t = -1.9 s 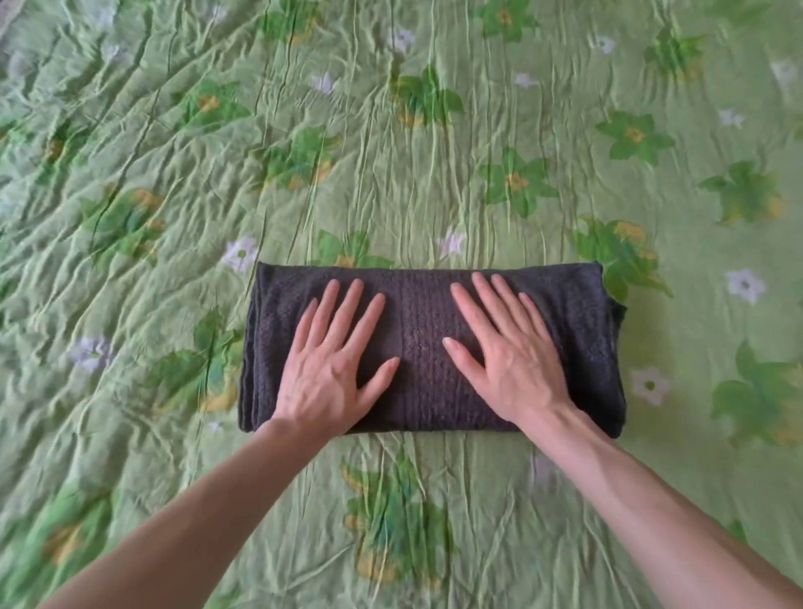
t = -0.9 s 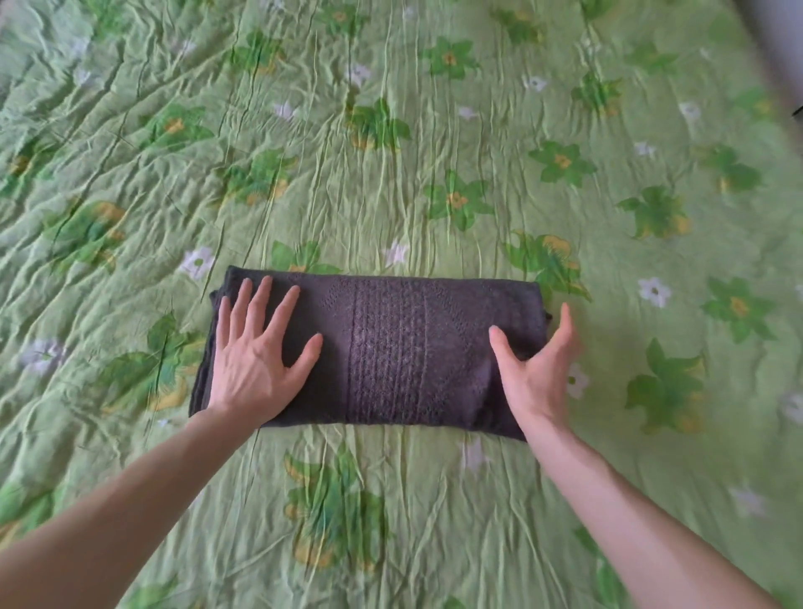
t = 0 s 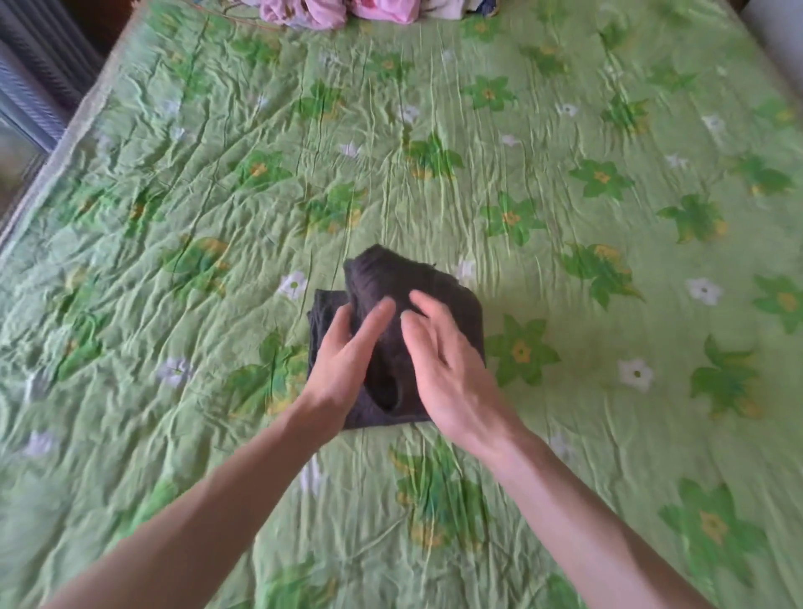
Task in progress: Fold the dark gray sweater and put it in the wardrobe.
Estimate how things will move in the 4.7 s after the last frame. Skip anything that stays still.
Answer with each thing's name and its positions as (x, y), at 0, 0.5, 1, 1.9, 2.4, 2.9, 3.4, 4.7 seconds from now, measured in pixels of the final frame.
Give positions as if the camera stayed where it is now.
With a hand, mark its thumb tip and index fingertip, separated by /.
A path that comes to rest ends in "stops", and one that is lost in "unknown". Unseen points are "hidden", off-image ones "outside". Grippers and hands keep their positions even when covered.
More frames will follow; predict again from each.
dark gray knit sweater: (395, 342) (359, 356) (367, 352) (411, 412) hidden hidden hidden hidden
left hand: (392, 298)/(380, 300) (326, 339)/(293, 302) (368, 352)/(347, 305) (322, 333)/(325, 341) unknown
right hand: (407, 316)/(404, 289) (383, 357)/(402, 308) (391, 352)/(412, 309) (481, 403)/(490, 379) unknown

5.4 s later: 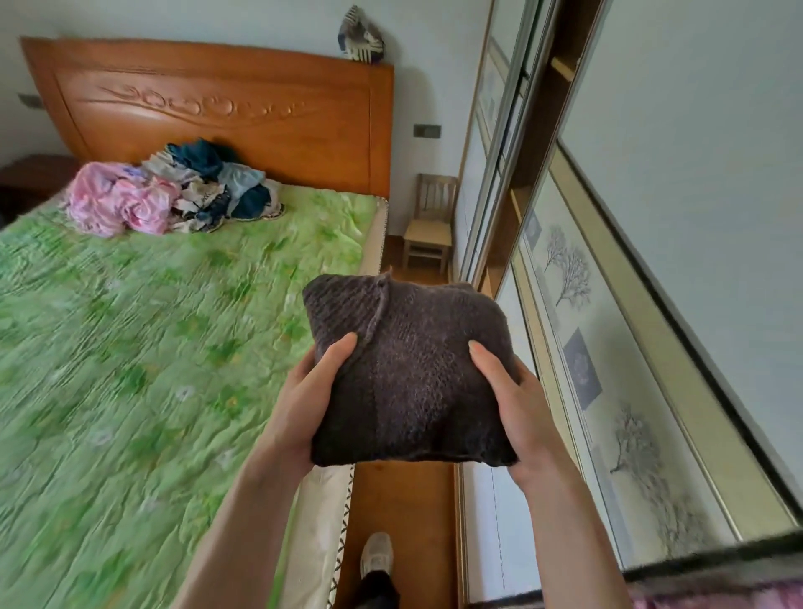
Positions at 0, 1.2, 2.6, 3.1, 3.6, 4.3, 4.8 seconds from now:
dark gray knit sweater: (412, 372) (455, 169) (516, 118) (553, 58) outside (708, 4) (693, 12)
left hand: (354, 336)/(358, 340) (432, 134)/(429, 152) (500, 55)/(509, 78) unknown
right hand: (470, 350)/(471, 342) (486, 137)/(492, 153) (519, 59)/(539, 98) outside/(557, 11) outside outside outside

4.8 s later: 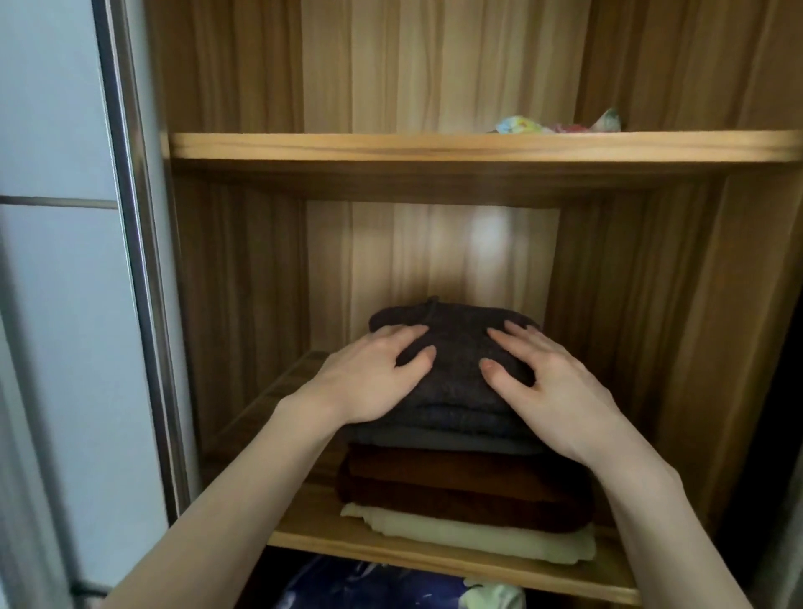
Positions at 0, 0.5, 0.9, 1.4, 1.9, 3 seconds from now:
dark gray knit sweater: (452, 364) (451, 365) (491, 362) (491, 362) (491, 362) hidden
white sliding wardrobe door: (163, 314) (163, 314) (91, 349) (125, 325) (184, 323) (304, 368)
left hand: (436, 344)/(431, 317) (409, 361)/(402, 330) (146, 372)/(134, 317) (153, 371)/(89, 304) (142, 382)/(113, 320) (297, 424)/(284, 361)
right hand: (481, 357)/(488, 317) (492, 358)/(500, 321) (319, 381)/(331, 316) (57, 339)/(72, 269) (203, 341)/(179, 270) (322, 424)/(349, 343)

